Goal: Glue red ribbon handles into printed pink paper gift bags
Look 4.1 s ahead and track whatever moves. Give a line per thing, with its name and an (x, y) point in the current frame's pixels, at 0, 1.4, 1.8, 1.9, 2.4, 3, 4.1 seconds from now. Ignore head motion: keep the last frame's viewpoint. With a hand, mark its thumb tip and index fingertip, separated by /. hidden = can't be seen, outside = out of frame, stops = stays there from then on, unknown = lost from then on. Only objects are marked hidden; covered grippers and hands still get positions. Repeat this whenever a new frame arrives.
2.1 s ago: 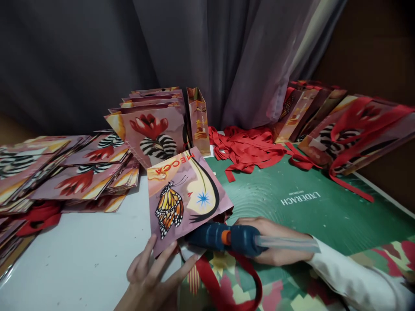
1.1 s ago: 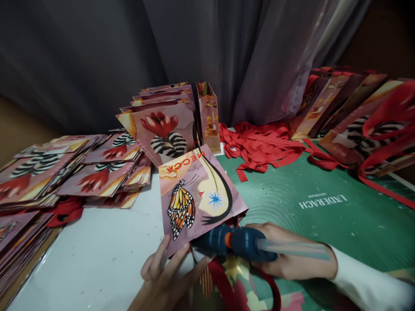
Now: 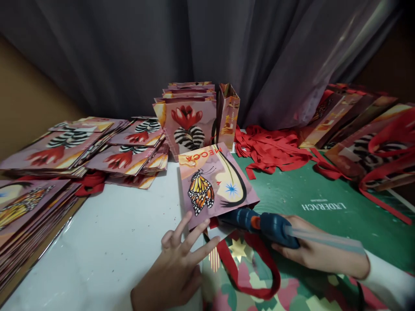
blue hot glue gun: (263, 225) (272, 224) (295, 232) (301, 235) (337, 248) (275, 228) (248, 226)
left hand: (189, 263)/(220, 240) (200, 269)/(219, 242) (202, 270)/(217, 244) (202, 271)/(217, 245) (199, 271)/(219, 245) (189, 262)/(218, 240) (185, 257)/(215, 242)
right hand: (278, 245)/(271, 244) (290, 240)/(286, 229) unknown

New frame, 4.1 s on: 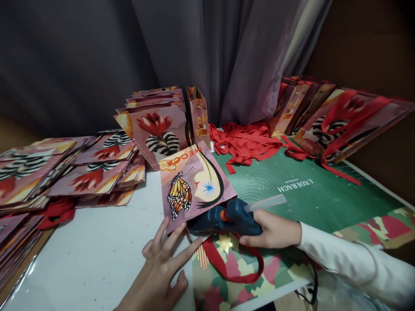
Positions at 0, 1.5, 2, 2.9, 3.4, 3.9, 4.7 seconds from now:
blue hot glue gun: (228, 219) (235, 217) (240, 216) (249, 214) (256, 211) (257, 207) (252, 214)
left hand: (174, 264)/(201, 242) (173, 267)/(201, 238) (175, 268)/(202, 237) (177, 272)/(203, 239) (181, 270)/(203, 239) (189, 273)/(207, 243) (187, 272)/(206, 243)
right hand: (241, 245)/(236, 236) (246, 242)/(249, 235) (247, 243)/(250, 233) (254, 241)/(254, 228) (259, 235)/(267, 226) (262, 234)/(275, 223) unknown

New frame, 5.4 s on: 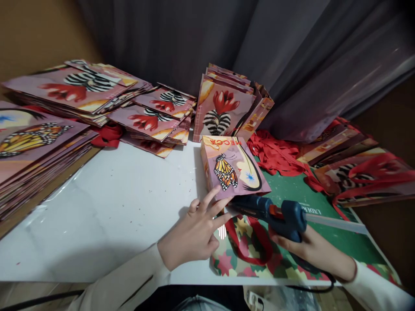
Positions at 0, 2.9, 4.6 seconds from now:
blue hot glue gun: (279, 215) (287, 208) hidden
left hand: (211, 233)/(234, 215) (224, 237)/(236, 218) (235, 234)/(241, 217)
right hand: (273, 235)/(270, 228) (286, 227)/(296, 230) unknown

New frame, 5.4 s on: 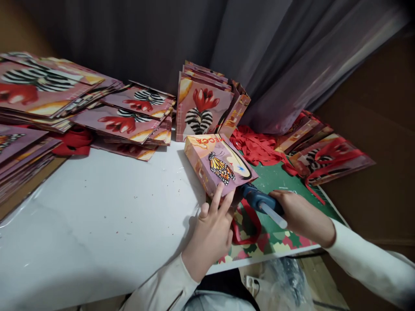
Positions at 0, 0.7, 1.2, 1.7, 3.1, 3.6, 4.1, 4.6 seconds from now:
blue hot glue gun: (259, 199) (275, 195) (265, 192) (266, 192) (274, 197) (257, 199) (260, 197) (262, 199)
left hand: (230, 226)/(230, 216) (219, 225)/(229, 210) (220, 225)/(229, 210) (221, 226)/(229, 210) (217, 226)/(230, 208) (211, 226)/(226, 210) stops
right hand: (274, 210)/(273, 212) (274, 212)/(272, 210) (273, 208)/(279, 210) (271, 207)/(273, 205) (270, 216)/(268, 212) (261, 219)/(250, 209) (265, 217)/(256, 205) (265, 216)/(255, 206)

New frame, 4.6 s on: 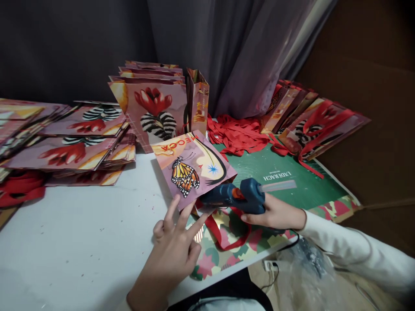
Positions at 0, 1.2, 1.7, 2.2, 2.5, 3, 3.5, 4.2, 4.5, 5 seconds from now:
blue hot glue gun: (240, 198) (244, 191) (243, 199) (244, 200) (241, 198) (239, 197) (242, 195) (244, 196) (260, 198) (256, 203)
right hand: (243, 218)/(235, 207) (243, 211)/(244, 206) (244, 221)/(241, 212) (242, 219)/(237, 204) (239, 218)/(235, 205) (239, 214)/(236, 201) (240, 213)/(238, 204) (243, 213)/(245, 209) (257, 221)/(258, 211) (258, 223)/(265, 217)

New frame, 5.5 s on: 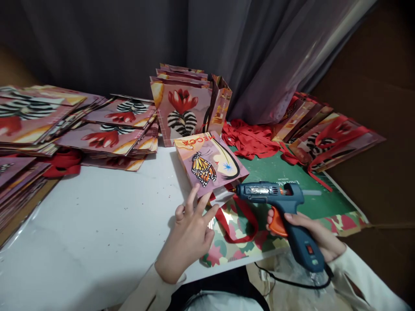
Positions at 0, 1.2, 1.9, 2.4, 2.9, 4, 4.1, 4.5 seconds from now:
blue hot glue gun: (283, 200) (311, 198) (289, 190) stops
left hand: (204, 224)/(219, 207) (204, 223)/(218, 204) (203, 204)/(195, 183) (203, 198)/(199, 181) (220, 219)/(216, 201) (217, 220)/(218, 199) (219, 217)/(218, 198) (219, 215)/(221, 197)
right hand: (282, 212)/(274, 216) (309, 215)/(307, 215) (285, 190)/(282, 196) (292, 192)/(295, 208) (240, 213)/(229, 195) (233, 212)/(225, 196) stops

